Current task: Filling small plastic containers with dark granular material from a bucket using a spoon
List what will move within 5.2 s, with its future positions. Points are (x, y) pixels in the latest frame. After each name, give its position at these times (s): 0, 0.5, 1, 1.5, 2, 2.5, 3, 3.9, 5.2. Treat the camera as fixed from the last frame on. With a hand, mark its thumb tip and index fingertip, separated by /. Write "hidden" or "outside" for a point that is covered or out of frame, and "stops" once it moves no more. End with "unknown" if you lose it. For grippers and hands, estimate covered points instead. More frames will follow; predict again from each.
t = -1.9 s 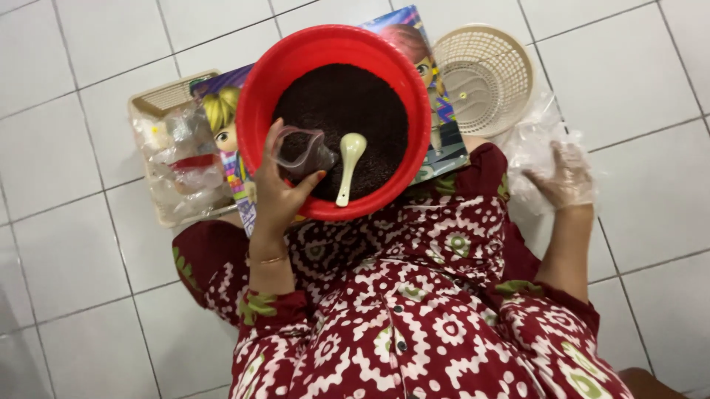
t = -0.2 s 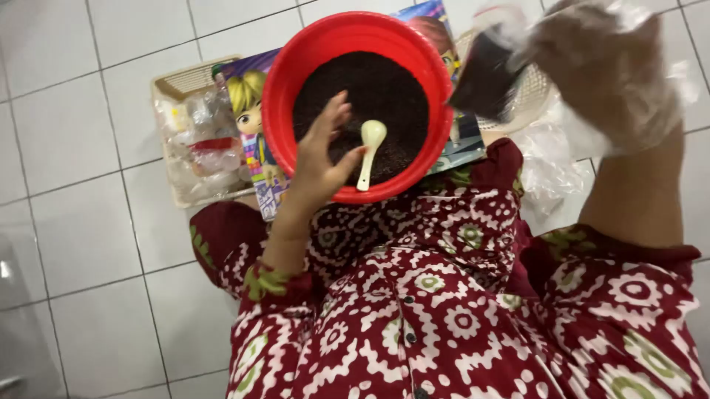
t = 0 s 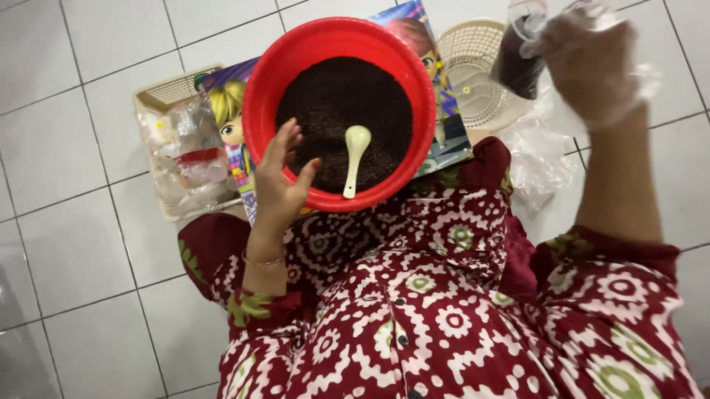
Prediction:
clear zip bag of dark granules: (519, 53) (490, 79) (490, 71) (501, 75) (501, 77) (497, 72) stops
left hand: (318, 165)/(293, 121) (304, 170)/(286, 138) (305, 171)/(289, 142) (303, 170)/(291, 144) (303, 168)/(292, 146) (303, 171)/(291, 144) (305, 170)/(295, 147) (309, 172)/(299, 150) (353, 150)/(340, 104)
right hand: (539, 22)/(544, 30) (511, 69)/(503, 75) (506, 58)/(507, 66) (524, 64)/(530, 72) (524, 70)/(530, 66) (564, 95)/(592, 81) (560, 119)/(582, 109) (580, 119)/(574, 129) (372, 163)/(374, 155)

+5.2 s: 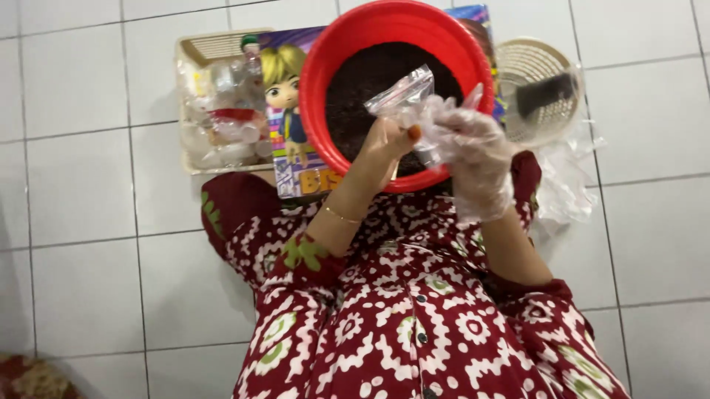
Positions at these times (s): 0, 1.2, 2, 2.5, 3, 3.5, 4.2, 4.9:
clear zip bag with red seal line: (405, 98) (412, 126) (404, 117) (392, 129) (394, 130) (391, 130) (413, 117) (421, 115)
left hand: (418, 131)/(411, 86) (422, 157)/(405, 105) (411, 140)/(410, 137) (411, 144)/(416, 141) (414, 160)/(411, 153) (407, 148)/(412, 147) (407, 152)/(402, 103) (394, 141)/(367, 90)
right hand: (435, 147)/(436, 141) (427, 123)/(437, 93) (417, 136)/(424, 121) (415, 142)/(414, 141) (410, 145)/(414, 142) (405, 152)/(406, 150) (440, 125)/(439, 119) (466, 103)/(467, 105)

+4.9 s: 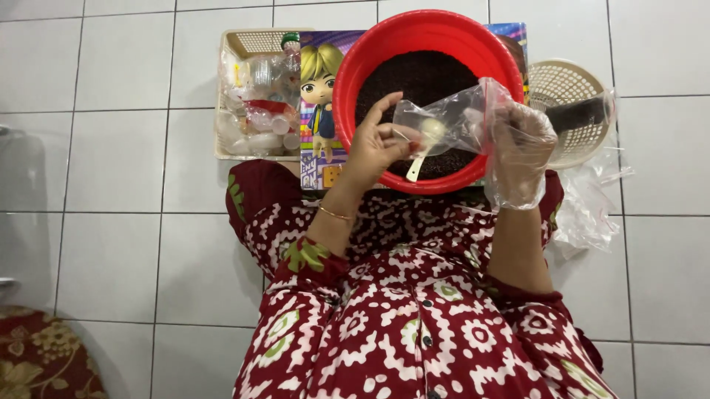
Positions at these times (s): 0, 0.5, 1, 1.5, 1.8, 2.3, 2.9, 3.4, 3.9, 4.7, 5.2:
clear zip bag with red seal line: (446, 120) (449, 113) (384, 87) (391, 92) (397, 94) (402, 101) (399, 98) (402, 100) (399, 98) stops
cream plastic soup spoon: (426, 145) (426, 145) (426, 145) (436, 119) (455, 109) (467, 97) (461, 94) (466, 65) (449, 90) (464, 98) (451, 118)
left hand: (416, 144)/(394, 92) (465, 153)/(446, 84) (402, 108)/(378, 51) (413, 112)/(385, 54) (412, 118)/(391, 57) (426, 134)/(399, 60) (427, 123)/(398, 61) (430, 125)/(398, 60) (420, 120)/(394, 60) stops
right hand: (492, 111)/(493, 112) (468, 119)/(468, 117) (442, 145)/(436, 151) (430, 157)/(414, 146) (462, 107)/(455, 89) (478, 92)/(479, 77) (473, 76)/(472, 72) (489, 78)/(500, 53) (460, 86)/(459, 79) (475, 97)/(474, 89) (465, 105)/(459, 105)

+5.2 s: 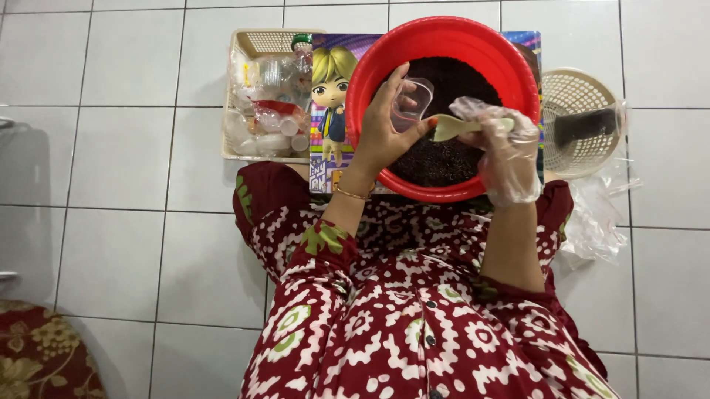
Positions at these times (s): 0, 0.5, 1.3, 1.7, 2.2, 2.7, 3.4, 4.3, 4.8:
cream plastic soup spoon: (466, 126) (480, 93) (467, 117) (473, 116) (487, 100) (487, 119) (473, 120) (478, 117) (468, 126)
right hand: (481, 115)/(474, 114) (496, 108)/(501, 101) (481, 117)/(482, 112) (497, 110)/(491, 108) (498, 104)/(499, 106) (485, 120)/(481, 111) (494, 114)/(490, 109) (464, 114)/(465, 119) (486, 117)/(480, 119)

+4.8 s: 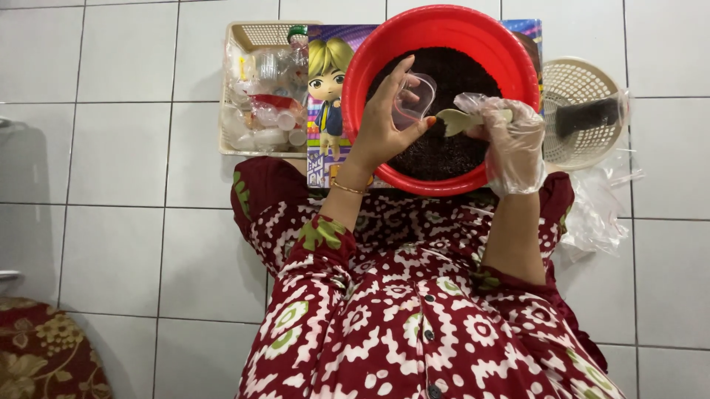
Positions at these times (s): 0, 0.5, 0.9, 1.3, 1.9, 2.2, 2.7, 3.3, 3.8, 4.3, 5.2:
cream plastic soup spoon: (468, 120) (492, 89) (474, 93) (468, 112) (482, 83) (496, 82) (467, 98) (474, 106) (471, 109) (469, 111) (455, 105)
right hand: (486, 110)/(480, 112) (520, 93)/(517, 93) (485, 97)/(481, 97) (490, 99)/(479, 98) (506, 101)/(507, 95) (507, 86)/(498, 94) (479, 103)/(475, 102) (476, 107)/(472, 108) (480, 111)/(481, 107) (495, 100)/(484, 98) (473, 102)/(469, 97)

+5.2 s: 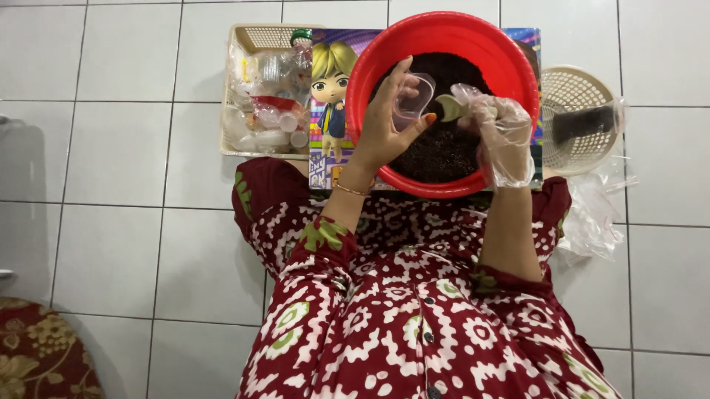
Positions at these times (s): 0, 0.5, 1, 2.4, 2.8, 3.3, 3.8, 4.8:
cream plastic soup spoon: (457, 109) (486, 90) (486, 119) (514, 126) (491, 133) (498, 129) (485, 109) (469, 103)
right hand: (475, 106)/(471, 101) (528, 95)/(516, 99) (511, 106)/(498, 108) (497, 119)/(491, 111) (478, 127)/(479, 121) (485, 127)/(489, 121) (474, 108)/(479, 109) (477, 111)/(469, 119)

